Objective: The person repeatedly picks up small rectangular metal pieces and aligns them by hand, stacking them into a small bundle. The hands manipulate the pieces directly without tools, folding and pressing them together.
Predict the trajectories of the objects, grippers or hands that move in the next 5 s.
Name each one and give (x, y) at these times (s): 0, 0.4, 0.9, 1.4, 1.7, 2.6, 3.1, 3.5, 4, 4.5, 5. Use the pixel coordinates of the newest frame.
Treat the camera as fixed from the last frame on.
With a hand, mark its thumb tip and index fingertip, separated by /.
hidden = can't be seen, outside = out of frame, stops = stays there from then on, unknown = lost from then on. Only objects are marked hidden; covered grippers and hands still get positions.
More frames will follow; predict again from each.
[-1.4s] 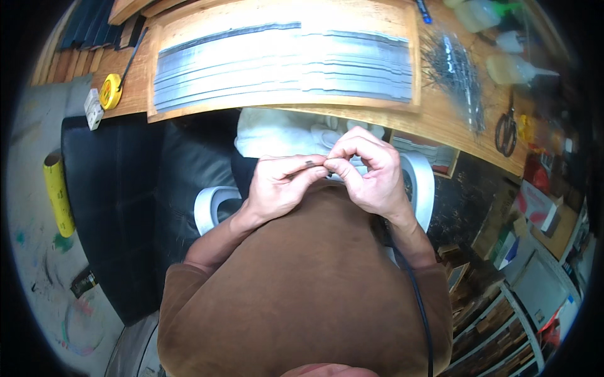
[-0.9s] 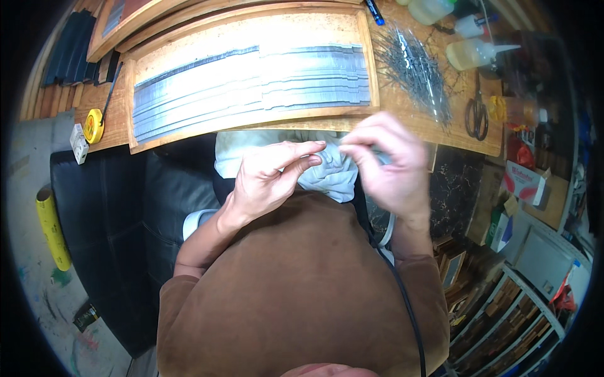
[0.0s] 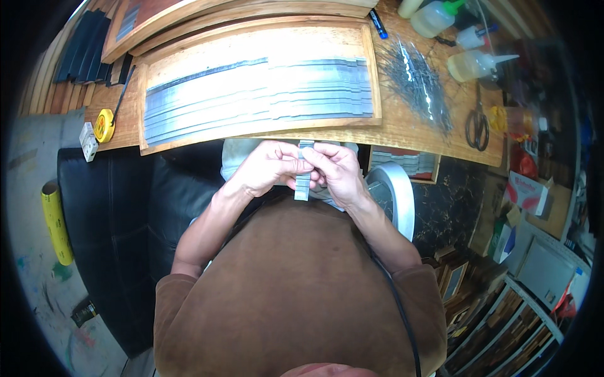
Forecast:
small bundle of thin metal strips: (304, 171) (299, 171) (287, 186) (287, 185) (288, 183) (289, 183) (288, 182) (288, 182) (315, 162) (310, 147) (281, 181)
left hand: (310, 165)/(317, 167) (303, 183)/(306, 176) (299, 190)/(301, 186) (299, 189)/(303, 185) (296, 189)/(299, 191) (299, 189)/(306, 180) (299, 188)/(305, 180) (300, 187)/(304, 177) (317, 169)/(325, 152) (307, 145)/(328, 135) (292, 189)/(293, 182)
right hand: (307, 150)/(306, 163) (298, 177)/(295, 166) (292, 191)/(288, 181) (292, 188)/(288, 179) (292, 186)/(289, 178) (293, 186)/(291, 180) (293, 185)/(292, 177) (298, 181)/(297, 174) (387, 135)/(389, 129) (313, 150)/(306, 136) (283, 186)/(276, 176)

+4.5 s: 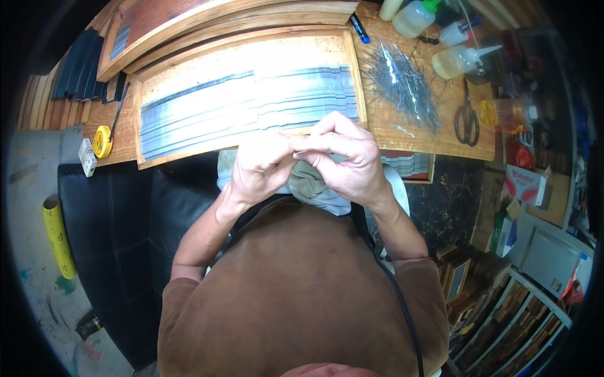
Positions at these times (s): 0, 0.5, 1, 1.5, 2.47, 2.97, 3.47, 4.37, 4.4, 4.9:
small bundle of thin metal strips: (297, 154) (273, 189) (269, 198) (270, 197) (262, 184) (262, 185) (260, 186) (325, 192) (344, 205) (309, 180)
left hand: (296, 152)/(314, 141) (284, 196)/(285, 189) (282, 200)/(280, 199) (280, 199)/(280, 194) (269, 187)/(271, 185) (269, 189)/(267, 191) (268, 180)/(270, 188) (236, 170)/(280, 162) (240, 169)/(281, 163) (268, 156)/(296, 155)
right hand: (301, 157)/(292, 143) (275, 193)/(268, 183) (274, 204)/(268, 193) (275, 204)/(268, 192) (263, 189)/(259, 179) (262, 189)/(260, 181) (267, 180)/(269, 155) (314, 201)/(334, 198) (324, 201)/(346, 200) (309, 203)/(326, 196)

